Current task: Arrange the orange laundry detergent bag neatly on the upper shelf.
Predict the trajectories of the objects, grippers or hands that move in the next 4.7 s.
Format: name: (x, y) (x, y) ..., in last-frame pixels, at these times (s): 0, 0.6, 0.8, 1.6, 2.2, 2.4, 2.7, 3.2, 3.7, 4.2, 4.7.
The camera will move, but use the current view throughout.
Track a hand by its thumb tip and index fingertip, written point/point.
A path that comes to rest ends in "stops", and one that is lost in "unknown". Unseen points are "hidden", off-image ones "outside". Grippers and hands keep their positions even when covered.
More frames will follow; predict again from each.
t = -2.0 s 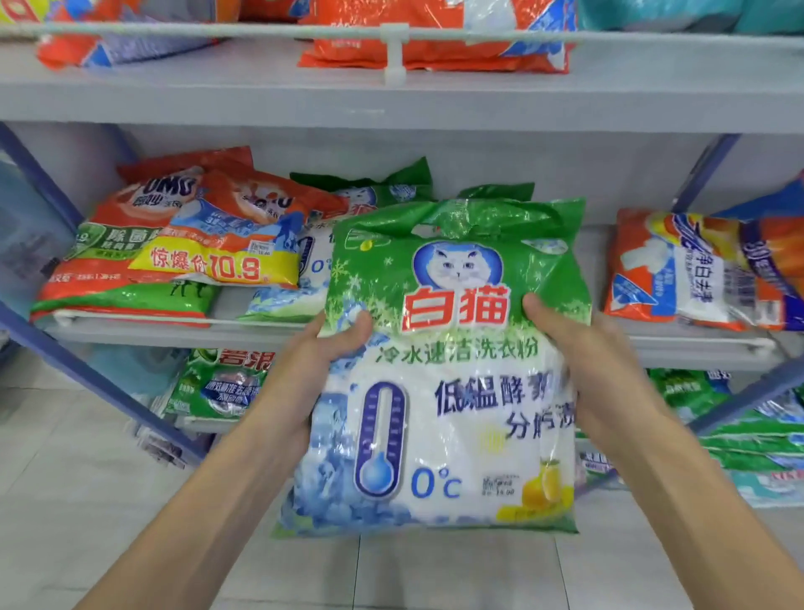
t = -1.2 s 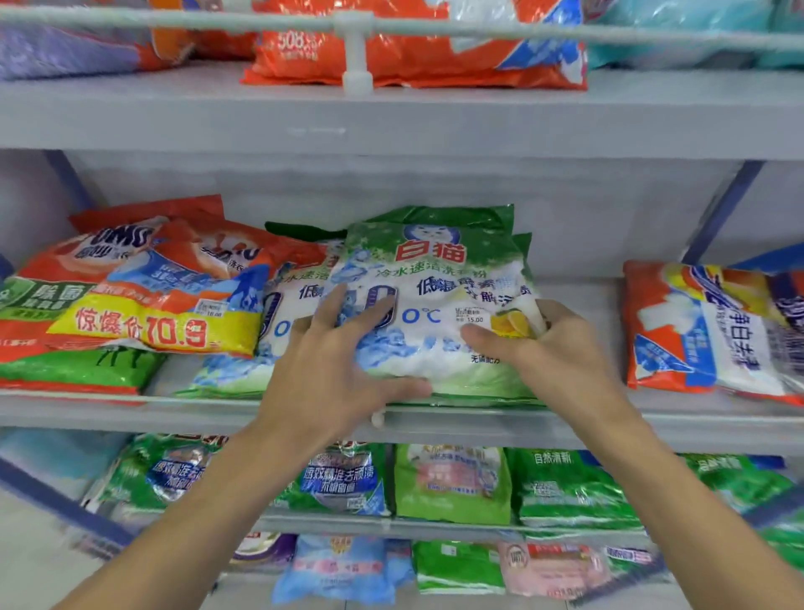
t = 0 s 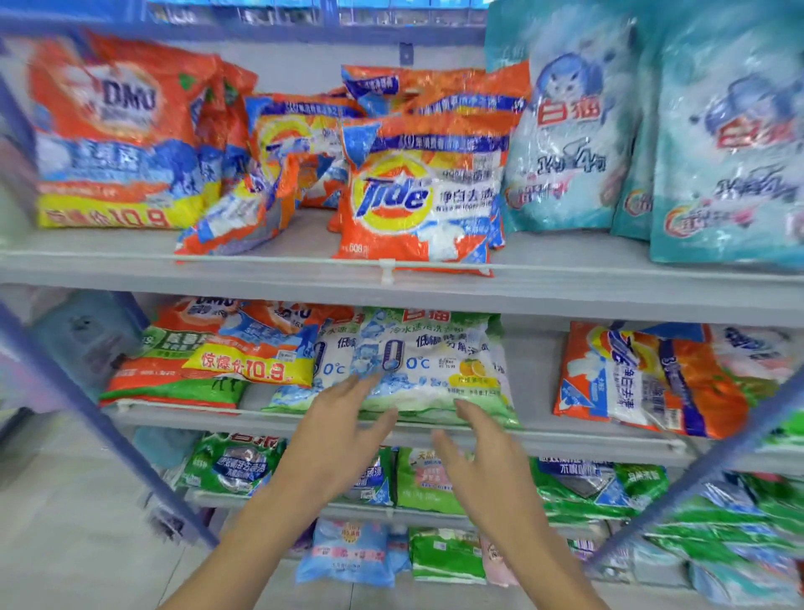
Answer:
small orange Tide bag: (245, 214) (245, 214) (245, 214) (271, 215) (282, 197) (288, 162) (287, 177) (286, 166) stops
small orange Tide bag: (421, 197) (421, 197) (421, 197) (421, 197) (421, 197) (421, 197) (421, 197) (421, 197) (421, 197) (423, 218) (277, 187)
left hand: (396, 409)/(382, 364) (254, 361)/(241, 315) (195, 316)/(195, 282) (205, 186)/(214, 168) (220, 121)/(228, 127) (226, 102)/(236, 105) (281, 178)/(232, 150) (285, 192)/(234, 141) (327, 199)/(300, 174) (376, 236)/(364, 222) (231, 198)/(214, 180)
right hand: (434, 428)/(453, 389) (328, 332)/(361, 299) (241, 272)/(293, 244) (282, 179)/(277, 167) (311, 119)/(303, 132) (322, 97)/(314, 108) (326, 117)/(324, 120) (310, 213)/(329, 173) (380, 177)/(367, 150) (431, 237)/(450, 220) (289, 187)/(308, 165)

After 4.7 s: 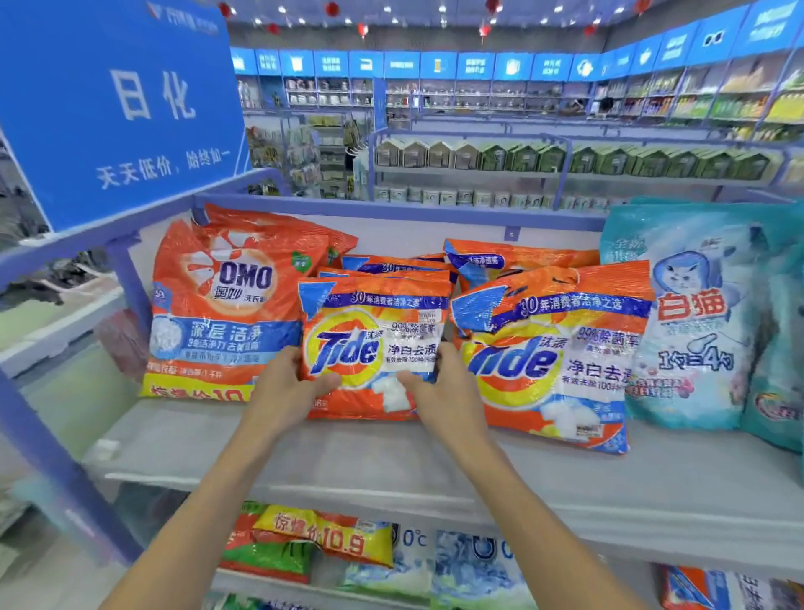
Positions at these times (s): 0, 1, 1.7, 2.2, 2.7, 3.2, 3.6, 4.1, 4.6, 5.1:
orange, blue and yellow OMO bag: (324, 531) (324, 531) (324, 531) (324, 531) (341, 489) (335, 548) outside outside (273, 419) (273, 335)
left hand: (340, 385)/(324, 366) (351, 410)/(331, 373) outside/(275, 589) (289, 565)/(275, 540) (311, 487)/(297, 498) (311, 562)/(307, 549) outside outside (119, 555)/(113, 473) (158, 360)/(128, 319)
right hand: (402, 379)/(419, 351) (408, 412)/(421, 386) outside/(450, 594) (371, 565)/(403, 533) (352, 503)/(375, 503) (340, 581)/(347, 555) outside outside (227, 450)/(271, 407) (219, 331)/(228, 326)

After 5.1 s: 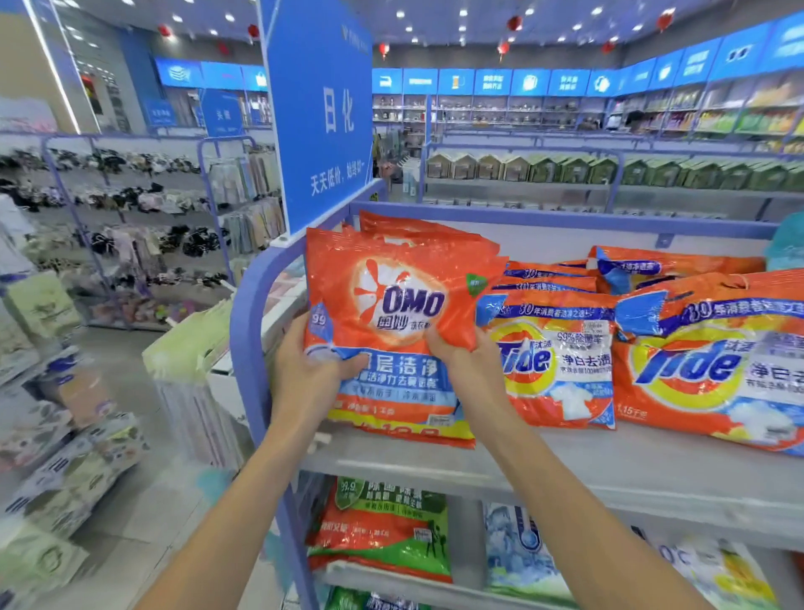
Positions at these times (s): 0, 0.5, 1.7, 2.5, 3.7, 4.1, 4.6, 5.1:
left hand: (368, 356)/(337, 317) (330, 322)/(333, 329) (528, 592)/(471, 518) outside outside outside outside outside
right hand: (423, 329)/(427, 325) (439, 320)/(427, 331) outside/(635, 534) outside outside outside outside outside

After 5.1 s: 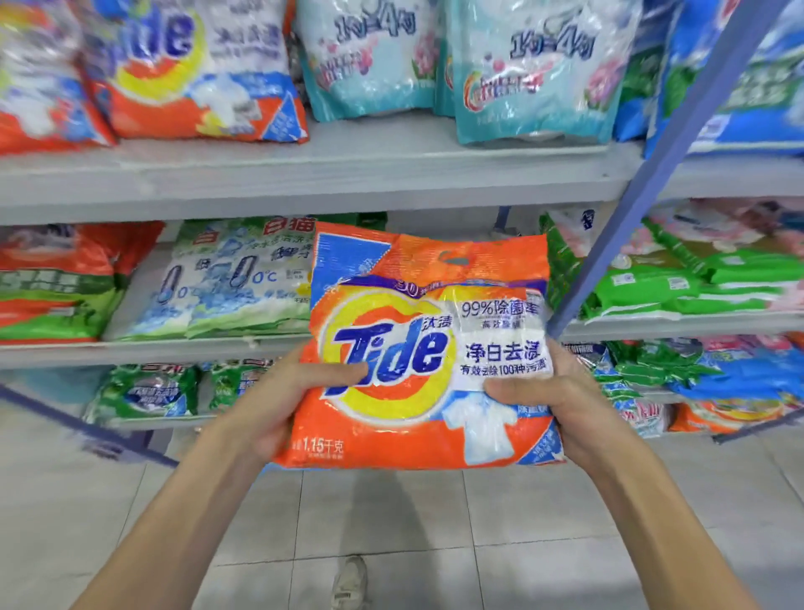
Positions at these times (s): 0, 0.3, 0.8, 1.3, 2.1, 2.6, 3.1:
large orange Tide bag: (427, 352) (352, 339) (107, 148) outside (170, 30) (159, 19) (146, 11)
left hand: (380, 392)/(385, 357) (277, 414)/(292, 346) outside/(14, 137) outside (110, 52)/(77, 37) (140, 118)/(60, 37) (139, 125)/(53, 62)
right hand: (493, 403)/(479, 342) (439, 356)/(428, 307) (213, 178)/(230, 143) (197, 7)/outside (215, 92)/(264, 43) (199, 119)/(242, 43) (180, 107)/(258, 47)

